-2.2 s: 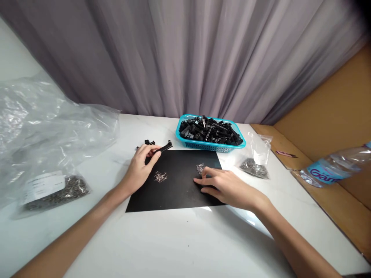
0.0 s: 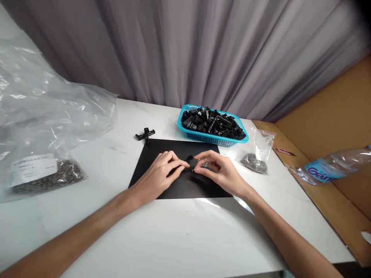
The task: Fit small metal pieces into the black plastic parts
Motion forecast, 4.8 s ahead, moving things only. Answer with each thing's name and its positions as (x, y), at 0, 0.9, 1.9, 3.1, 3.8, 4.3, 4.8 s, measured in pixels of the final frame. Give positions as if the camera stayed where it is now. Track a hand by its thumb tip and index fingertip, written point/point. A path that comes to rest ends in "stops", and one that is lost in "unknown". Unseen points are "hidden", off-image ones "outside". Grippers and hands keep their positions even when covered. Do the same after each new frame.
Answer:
left hand: (183, 168)/(190, 167) (189, 176)/(193, 167) (189, 175)/(192, 163) (184, 162)/(184, 162) (183, 163)/(186, 163) stops
right hand: (197, 169)/(196, 160) (202, 167)/(199, 164) (203, 173)/(194, 173) (202, 160)/(200, 157) (199, 162)/(192, 152) (198, 162)/(193, 163) (198, 162)/(194, 161)

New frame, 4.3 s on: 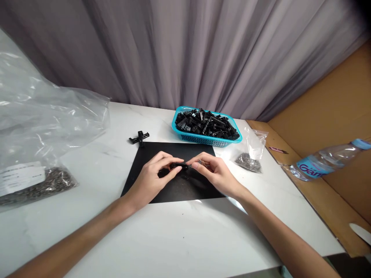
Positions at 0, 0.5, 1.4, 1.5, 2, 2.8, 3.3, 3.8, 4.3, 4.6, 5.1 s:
long black plastic part: (179, 166) (176, 166) (181, 174) (181, 171) (184, 169) (188, 175) stops
left hand: (180, 167)/(184, 163) (180, 166)/(182, 165) (185, 182)/(186, 170) (187, 181)/(186, 164) (188, 184)/(185, 158) (192, 192)/(188, 163) stops

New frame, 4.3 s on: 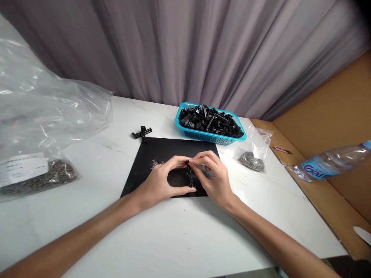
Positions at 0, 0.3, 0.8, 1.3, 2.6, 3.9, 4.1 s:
thin metal hand tool: hidden hidden hidden hidden hidden (213, 147) (206, 161)
right hand: (196, 164)/(191, 166) (195, 164)/(190, 165) (197, 164)/(194, 166) (198, 163)/(194, 165) (196, 162)/(192, 163) (211, 146)/(204, 151) (208, 149)/(200, 158)

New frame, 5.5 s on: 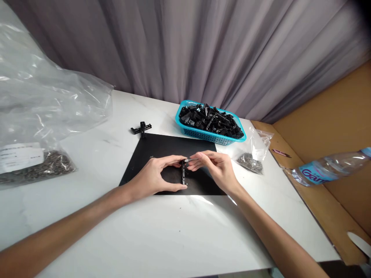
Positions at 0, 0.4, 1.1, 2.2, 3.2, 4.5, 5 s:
long black plastic part: (183, 172) (168, 142) (145, 131) (149, 134) (152, 135) (157, 139) (160, 140)
thin metal hand tool: (194, 160) (207, 155) hidden hidden hidden hidden hidden
left hand: (186, 188)/(187, 159) (176, 156)/(171, 139) (153, 131)/(148, 130) (159, 136)/(150, 131) (162, 140)/(153, 131) (169, 146)/(158, 135) (170, 149)/(160, 135)
right hand: (199, 154)/(192, 160) (217, 147)/(205, 159) (162, 178)/(156, 161) (161, 168)/(154, 159) (166, 168)/(159, 159) (173, 162)/(169, 161) (174, 158)/(171, 154)

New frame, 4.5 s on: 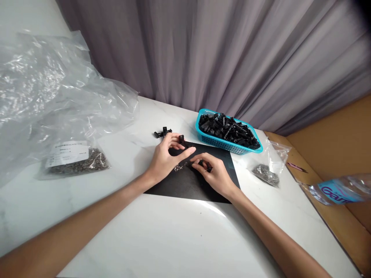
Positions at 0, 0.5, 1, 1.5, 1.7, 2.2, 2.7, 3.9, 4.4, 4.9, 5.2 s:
long black plastic part: (183, 142) (186, 143) (195, 153) (193, 144) (193, 145) (193, 147) (192, 148) (195, 152) (197, 155) (198, 156) (199, 159)
left hand: (194, 149)/(183, 139) (195, 152)/(186, 139) (198, 168)/(197, 142) (199, 160)/(194, 130) (200, 160)/(192, 135) (201, 161)/(192, 139) (201, 161)/(190, 140) (201, 167)/(196, 139) (197, 169)/(201, 142) (197, 169)/(200, 142) (194, 165)/(205, 149)
right hand: (195, 165)/(190, 163) (197, 161)/(194, 157) (206, 161)/(203, 160) (206, 158)/(203, 152) (205, 157)/(206, 151) (205, 159)/(206, 155) (205, 161)/(202, 158) (206, 163)/(207, 164) (206, 168)/(202, 170) (208, 168)/(199, 170) (204, 170)/(201, 174)

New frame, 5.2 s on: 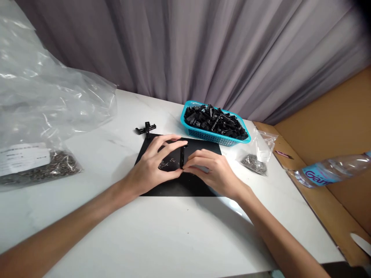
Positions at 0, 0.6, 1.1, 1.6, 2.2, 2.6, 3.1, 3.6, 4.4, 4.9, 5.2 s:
long black plastic part: (182, 157) (182, 158) (180, 155) (179, 155) (179, 160) (181, 160) (181, 150) (179, 148) (177, 143) (182, 151) (184, 154)
thin metal hand tool: hidden hidden (203, 169) (195, 162) (193, 166) (203, 160) (203, 160) (212, 157) hidden hidden hidden
left hand: (178, 164)/(187, 145) (180, 167)/(188, 146) (183, 168)/(183, 143) (181, 165)/(181, 143) (181, 168)/(180, 147) (186, 171)/(184, 146) (186, 167)/(189, 160) (183, 163)/(184, 165) (182, 162)/(186, 161) (183, 166)/(180, 135) (183, 168)/(184, 138)
right hand: (187, 168)/(185, 172) (184, 173)/(190, 172) (205, 155)/(202, 165) (203, 154)/(198, 158) (201, 160)/(196, 168) (215, 151)/(207, 159) (211, 148)/(204, 157) (225, 144)/(214, 154) (193, 163)/(191, 166) (195, 163)/(192, 166) (191, 168)/(188, 172)

